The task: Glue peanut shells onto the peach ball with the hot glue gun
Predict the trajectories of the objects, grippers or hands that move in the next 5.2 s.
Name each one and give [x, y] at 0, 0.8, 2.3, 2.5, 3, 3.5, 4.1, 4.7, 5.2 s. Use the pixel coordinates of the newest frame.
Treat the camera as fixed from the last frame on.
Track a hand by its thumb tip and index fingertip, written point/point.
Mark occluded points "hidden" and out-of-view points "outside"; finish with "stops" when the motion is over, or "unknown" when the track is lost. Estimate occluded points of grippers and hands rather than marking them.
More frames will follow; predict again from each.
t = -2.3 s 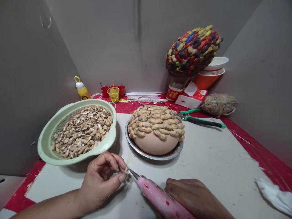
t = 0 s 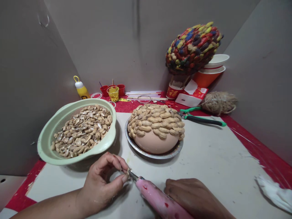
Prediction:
pink hot glue gun: [162, 200] [161, 201] [159, 201] [159, 201] [161, 198] [159, 203] [158, 197] [148, 177] [148, 177]
peanut shell half: [128, 173] [128, 171] [127, 169] [126, 168] [126, 168] [126, 168] [89, 186] hidden hidden
left hand: [125, 175]/[119, 173] [125, 174]/[118, 172] [124, 171]/[117, 171] [123, 172]/[116, 171] [122, 171]/[115, 170] [123, 171]/[116, 170] [84, 190]/[58, 208] [157, 169]/[163, 167] [158, 156]/[161, 151]
right hand: [162, 191]/[174, 210] [161, 191]/[174, 210] [163, 193]/[173, 210] [164, 194]/[174, 211] [163, 197]/[175, 210] [160, 193]/[173, 211] [167, 204]/[170, 207] [195, 147]/[184, 134] [164, 114]/[154, 103]

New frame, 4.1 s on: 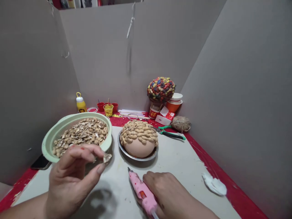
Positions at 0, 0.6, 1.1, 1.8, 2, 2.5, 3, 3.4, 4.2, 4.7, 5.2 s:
pink hot glue gun: [143, 193] [136, 178] stops
left hand: [102, 163]/[96, 163] [141, 156]/[145, 156] [142, 151]/[145, 149] [134, 147]/[142, 147] [135, 144]/[142, 145] [135, 140]/[142, 140] [127, 149]/[136, 139] [131, 143]/[129, 125] [132, 141]/[130, 125] [133, 143]/[130, 126] [133, 143]/[130, 127]
right hand: [149, 193]/[151, 195] [161, 145]/[156, 138] [147, 127]/[141, 120] [147, 128]/[141, 120] [147, 128]/[141, 120] [146, 130]/[142, 121] [145, 131]/[141, 122] [147, 133]/[142, 123] stops

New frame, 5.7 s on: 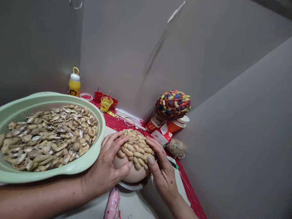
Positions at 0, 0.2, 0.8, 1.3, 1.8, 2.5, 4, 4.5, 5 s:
peach ball partly covered in peanut shells: [134, 156] [134, 156] [134, 156] [135, 155] [135, 156] [135, 156] [130, 161] stops
left hand: [125, 161]/[130, 139] [126, 160]/[130, 139] [123, 150]/[129, 137] [127, 147]/[128, 130] [127, 148]/[131, 132] [127, 148]/[131, 133] unknown
right hand: [149, 157]/[146, 142] [149, 157]/[146, 142] [152, 161]/[155, 147] [138, 173]/[132, 172] [137, 175]/[133, 171] [142, 173]/[133, 168] outside unknown

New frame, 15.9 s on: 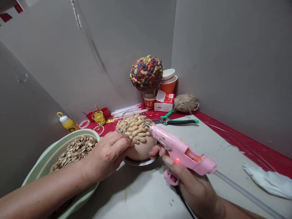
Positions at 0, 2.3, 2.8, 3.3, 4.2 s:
pink hot glue gun: [179, 151] hidden hidden [179, 195] [164, 216]
peanut shell half: hidden [130, 145] [131, 148] [148, 212] outside
left hand: [128, 148]/[132, 149] [129, 151]/[133, 146] [128, 152]/[128, 160] outside outside

